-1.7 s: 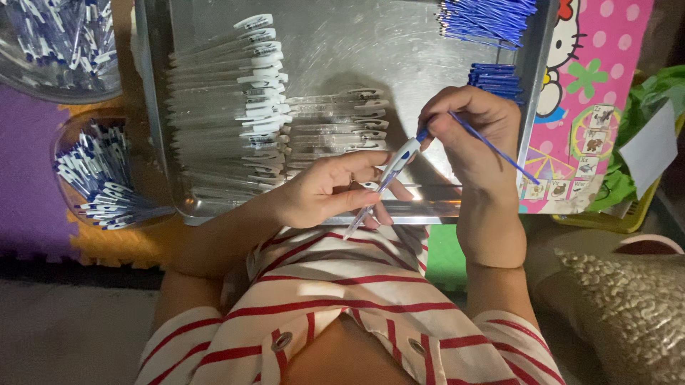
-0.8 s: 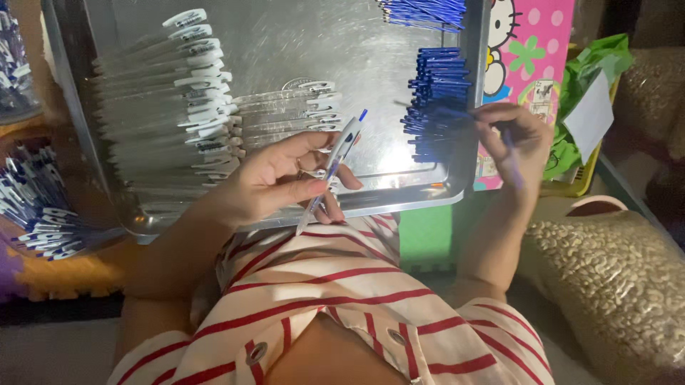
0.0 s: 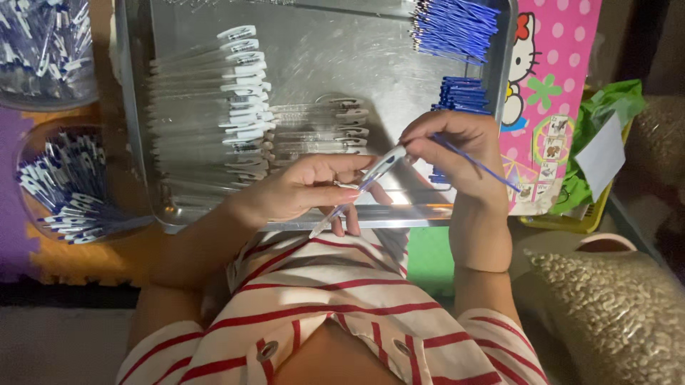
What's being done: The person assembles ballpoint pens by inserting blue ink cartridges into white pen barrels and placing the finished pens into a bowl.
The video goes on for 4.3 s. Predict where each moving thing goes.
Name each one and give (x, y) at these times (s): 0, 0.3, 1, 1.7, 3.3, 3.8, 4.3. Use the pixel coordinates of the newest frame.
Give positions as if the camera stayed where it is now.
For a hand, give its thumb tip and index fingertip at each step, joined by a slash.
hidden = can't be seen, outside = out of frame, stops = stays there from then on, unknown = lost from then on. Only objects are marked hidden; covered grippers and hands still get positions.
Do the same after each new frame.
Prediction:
blue ink refill: (474, 161) (537, 139) (513, 122) (418, 145) (405, 142) (459, 113) (472, 58)
clear and white pen barrel: (360, 189) (357, 189) (343, 166) (297, 145) hidden outside outside
blue ink refill: (366, 184) (438, 128) (437, 73) (355, 114) (371, 88) (463, 81) hidden
left hand: (355, 195)/(391, 161) (355, 195)/(391, 160) (346, 164)/(355, 156) (336, 141)/(345, 142) unknown
right hand: (410, 144)/(412, 137) (488, 95)/(479, 92) (467, 71)/(474, 70) (370, 121)/(367, 114) (393, 93)/(390, 90) (465, 68)/(476, 74) (498, 31)/(489, 21)

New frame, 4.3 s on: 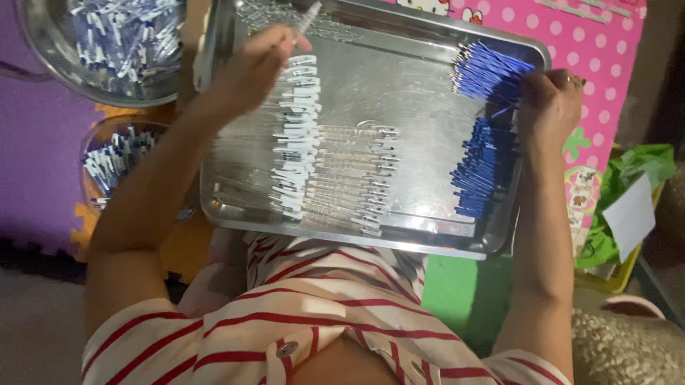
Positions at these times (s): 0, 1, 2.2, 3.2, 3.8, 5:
blue ink refill: (507, 109) (420, 142) (377, 154) (466, 163) (436, 221) (408, 245)
clear and white pen barrel: (298, 30) (401, 93) hidden hidden hidden hidden
clear and white pen barrel: hidden hidden hidden (342, 170) (364, 191) (366, 180)
blue pen plunger: hidden hidden hidden (357, 129) (402, 148) (391, 144)
left hand: (285, 46)/(300, 56) (212, 106)/(207, 92) (134, 139)/(121, 131) (333, 172)/(363, 146) (364, 175)/(393, 155) (358, 180)/(378, 155)
right hand: (533, 89)/(526, 79) (413, 110)/(404, 89) (357, 132)/(353, 113) (421, 163)/(435, 157) (386, 194)/(397, 198) (371, 201)/(368, 192)

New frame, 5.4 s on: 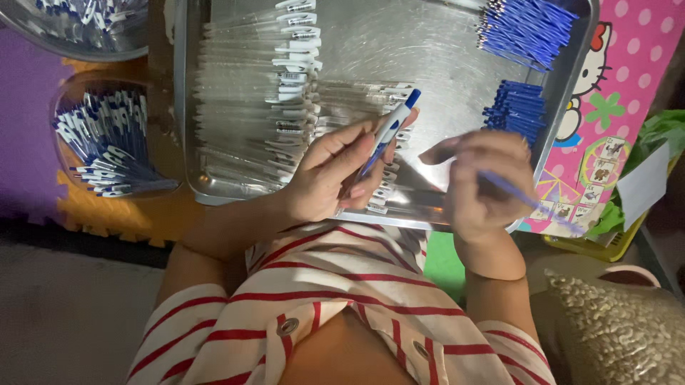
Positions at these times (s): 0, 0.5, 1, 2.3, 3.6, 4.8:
blue ink refill: (524, 199) (488, 161) (504, 162) (533, 184) (468, 145) (514, 120)
clear and white pen barrel: (375, 156) (391, 173) (393, 175) (380, 168) (322, 111) (291, 24)
blue pen plunger: (412, 99) (436, 138) (446, 136) (521, 138) hidden hidden
blue ink refill: (369, 164) (382, 181) (381, 186) (374, 174) (394, 123) (457, 75)
left hand: (371, 140)/(404, 119) (387, 161)/(415, 153) (389, 163)/(418, 159) (382, 156)/(415, 138) (312, 107)/(321, 98) (326, 22)/(302, 38)
right hand: (456, 169)/(449, 157) (432, 133)/(438, 132) (447, 135)/(441, 125) (535, 148)/(536, 137) (405, 130)/(405, 118) (469, 94)/(470, 88)

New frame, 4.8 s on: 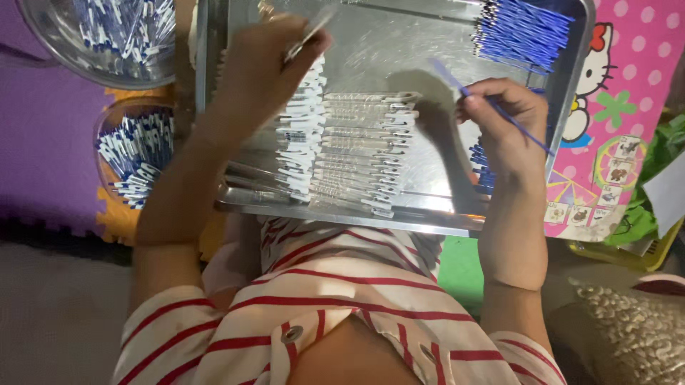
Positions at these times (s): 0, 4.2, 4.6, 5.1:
blue ink refill: (512, 122) (569, 85) (511, 72) (442, 107)
clear and white pen barrel: (298, 46) outside (374, 16) (388, 50)
left hand: (328, 42)/(307, 57) (367, 2)/(349, 1) outside (373, 3)/(389, 13)
right hand: (466, 100)/(467, 94) (572, 40)/(565, 24) (501, 33)/(523, 2) (395, 70)/(397, 48)

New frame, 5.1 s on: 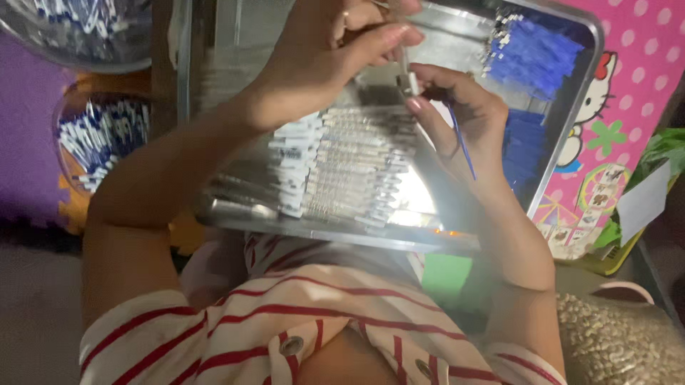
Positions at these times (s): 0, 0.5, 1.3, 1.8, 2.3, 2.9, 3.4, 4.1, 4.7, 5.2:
blue ink refill: (460, 139) (419, 144) (436, 177) (434, 163) (400, 150) (541, 218) (553, 184) (524, 210) (497, 273) (487, 275)
clear and white pen barrel: (406, 66) (372, 92) (373, 99) stops
white and blue ballpoint pen: hidden hidden hidden hidden (56, 113) (369, 182) (393, 169) (403, 183) (406, 213) (405, 214)
left hand: (402, 24)/(417, 33) (33, 57)/(8, 47) (152, 132)/(145, 136) (144, 137)/(138, 140) (62, 105)/(58, 104) (362, 220)/(376, 171) (404, 208)/(421, 178) (394, 197)/(416, 174) (389, 212)/(427, 188) (390, 212)/(425, 178)
right hand: (414, 93)/(417, 68) (403, 104)/(399, 88) (407, 148)/(425, 125) (403, 159)/(424, 99) (382, 137)/(395, 94) (497, 171)/(506, 139) (470, 192)/(492, 157) (449, 207)/(466, 197) (422, 237)/(459, 249) (414, 240)/(440, 252)

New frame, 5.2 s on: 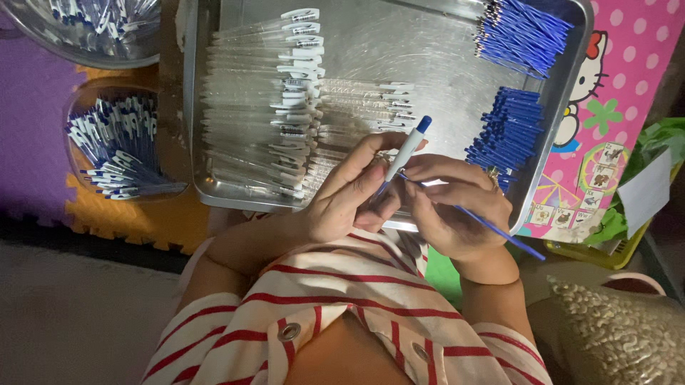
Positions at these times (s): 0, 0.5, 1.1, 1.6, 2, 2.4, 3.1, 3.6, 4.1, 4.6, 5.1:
blue ink refill: (476, 217) (429, 259) (504, 176) (553, 225) (512, 174) (509, 182) (468, 246) (458, 261) (431, 271) (511, 238) (492, 186)
white and blue ballpoint pen: (396, 167) (391, 154) (398, 183) (388, 168) (383, 156) (380, 149) (388, 177) (386, 182) (386, 175) (389, 168) (405, 182)
left hand: (381, 162)/(415, 133) (374, 167)/(396, 132) (383, 183)/(421, 173) (375, 177)/(413, 150) (408, 190)/(407, 180) (398, 185)/(407, 173) (377, 175)/(416, 146) (377, 178)/(413, 154) (375, 171)/(412, 141) (374, 171)/(415, 146) (391, 183)/(435, 175)
right hand: (405, 189)/(430, 200) (391, 193)/(394, 194) (494, 154)/(468, 126) (505, 178)/(496, 134) (438, 173)/(428, 171) (417, 182)/(431, 173) (401, 195)/(412, 202) (406, 215)/(405, 212) (398, 210)/(393, 205) (436, 189)/(435, 195) (466, 166)/(454, 136)

